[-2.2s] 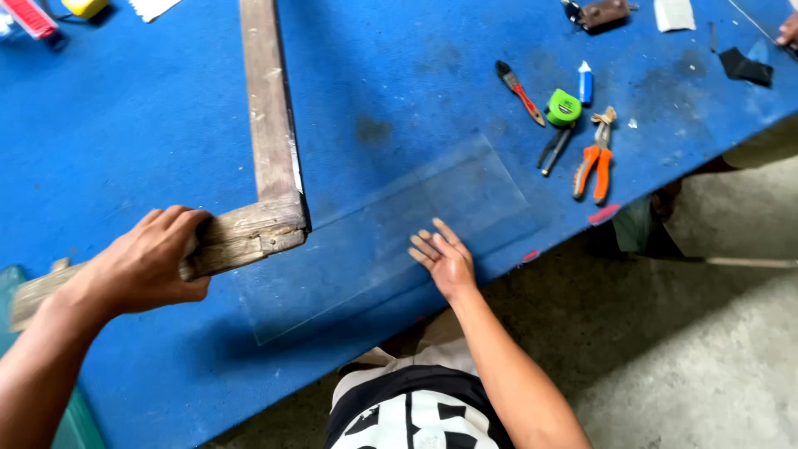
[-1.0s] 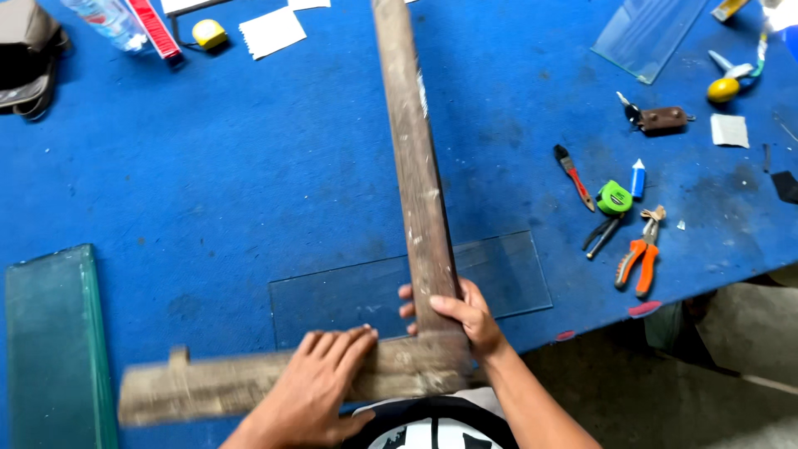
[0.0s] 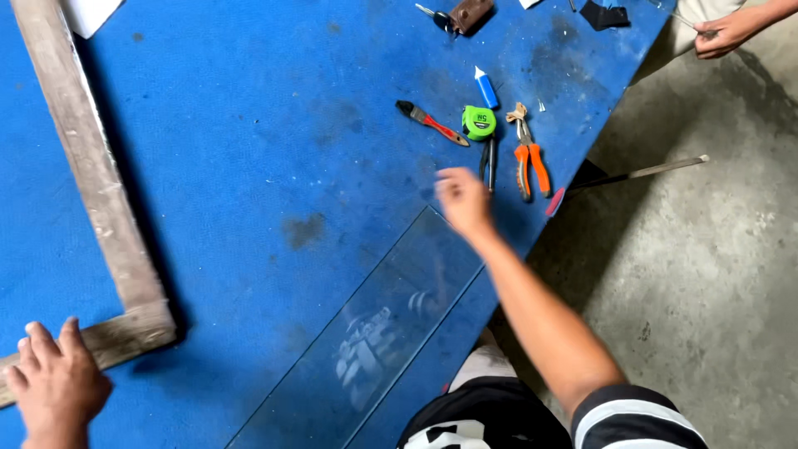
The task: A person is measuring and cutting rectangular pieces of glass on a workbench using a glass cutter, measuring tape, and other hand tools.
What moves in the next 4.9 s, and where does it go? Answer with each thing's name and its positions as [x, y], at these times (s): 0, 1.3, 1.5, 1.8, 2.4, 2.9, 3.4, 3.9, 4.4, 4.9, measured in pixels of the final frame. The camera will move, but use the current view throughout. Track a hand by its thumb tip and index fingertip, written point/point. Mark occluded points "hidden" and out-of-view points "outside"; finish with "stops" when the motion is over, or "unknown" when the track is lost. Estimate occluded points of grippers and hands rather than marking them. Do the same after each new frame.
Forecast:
L-shaped wooden square: [128, 262] [148, 292] stops
green tape measure: [479, 122] [499, 283] [475, 286] [438, 169] [427, 219] [463, 348] [462, 366] [404, 416] outside outside
blue marker pen with white tip: [486, 89] [486, 89] [486, 89] [486, 89] [486, 89] [486, 89] [490, 90] [398, 316] [214, 426] outside
left hand: [96, 363]/[80, 319] [488, 291]/[480, 287] [466, 302]/[460, 314] [267, 426]/[257, 429] [256, 431]/outside [431, 339]/[428, 319] [438, 359]/[440, 349] [410, 403]/[378, 408] outside outside
right hand: [441, 186]/[437, 175] [516, 299]/[462, 287] [471, 303]/[464, 291] [437, 170]/[437, 165] [416, 232]/[420, 223] [442, 327]/[422, 325] [513, 93]/[479, 89] [414, 320]/[406, 330] [244, 433]/[229, 427] outside

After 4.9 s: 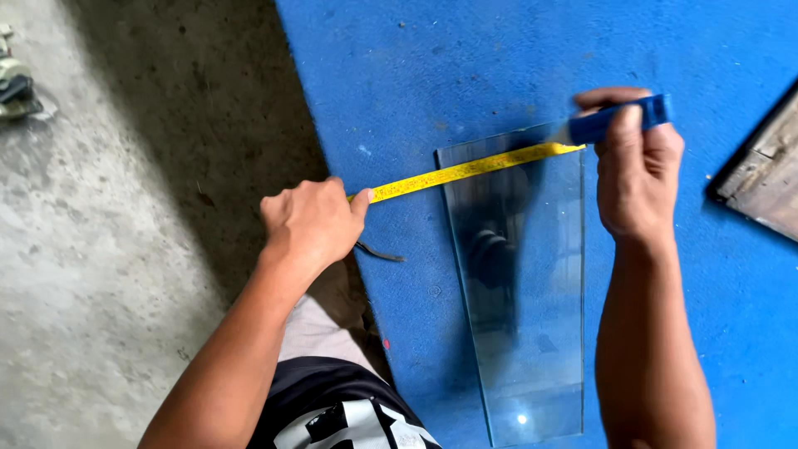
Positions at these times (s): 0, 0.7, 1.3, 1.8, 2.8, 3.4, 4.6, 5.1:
green tape measure: [339, 203] [339, 205] [338, 204] [338, 203] [382, 375] [402, 394] stops
blue marker pen with white tip: [614, 120] [475, 150] [475, 148] [476, 146] [657, 445] [552, 394] [501, 391] [519, 398]
left hand: [365, 193]/[335, 208] [366, 193]/[334, 208] [366, 192]/[334, 207] [366, 192]/[334, 207] [406, 376]/[378, 372] [418, 389]/[397, 393] [415, 395]/[396, 391] [419, 396]/[396, 392]
right hand: [619, 115]/[582, 106] [462, 160]/[450, 155] [461, 159]/[448, 152] [459, 159]/[450, 150] [642, 427]/[669, 412] [539, 394]/[533, 375] [488, 390]/[485, 384] [505, 397]/[502, 388]

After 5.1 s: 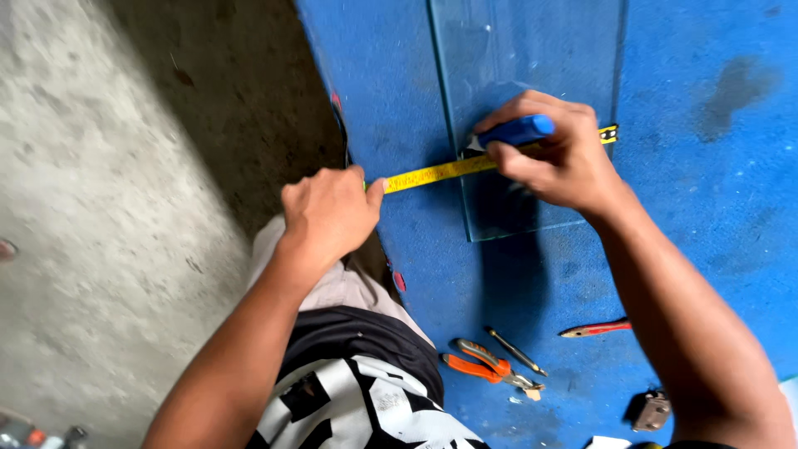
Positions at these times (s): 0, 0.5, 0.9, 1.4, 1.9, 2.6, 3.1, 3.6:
green tape measure: [362, 188] [435, 305] [431, 312] [602, 297] [619, 267] [628, 259] [662, 241] [670, 234]
blue marker pen with white tip: [511, 133] [558, 331] [457, 307] [576, 297] [626, 272] [637, 272] [624, 219] [613, 195]
left hand: [380, 186]/[357, 195] [459, 258]/[464, 276] [431, 301]/[416, 272] outside outside [643, 72]/[652, 55] [647, 71]/[644, 50] [654, 73]/[649, 52]
right hand: [492, 145]/[488, 130] [526, 326]/[559, 293] [417, 310]/[435, 279] [557, 272]/[561, 279] [590, 244]/[598, 254] [617, 235]/[618, 246] [643, 230]/[627, 209] [622, 172]/[623, 175]

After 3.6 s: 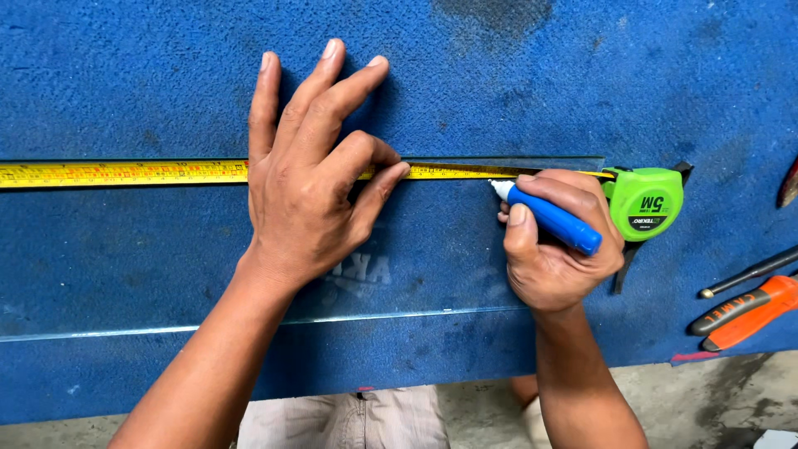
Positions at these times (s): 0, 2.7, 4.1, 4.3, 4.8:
green tape measure: [645, 202] [626, 291] [624, 294] [625, 294] [634, 295]
blue marker pen with white tip: [549, 217] hidden [534, 275] [532, 275] [530, 282]
left hand: [408, 157]/[382, 163] [407, 218]/[382, 222] [399, 222]/[377, 226] [398, 224]/[375, 229] [396, 224]/[372, 233]

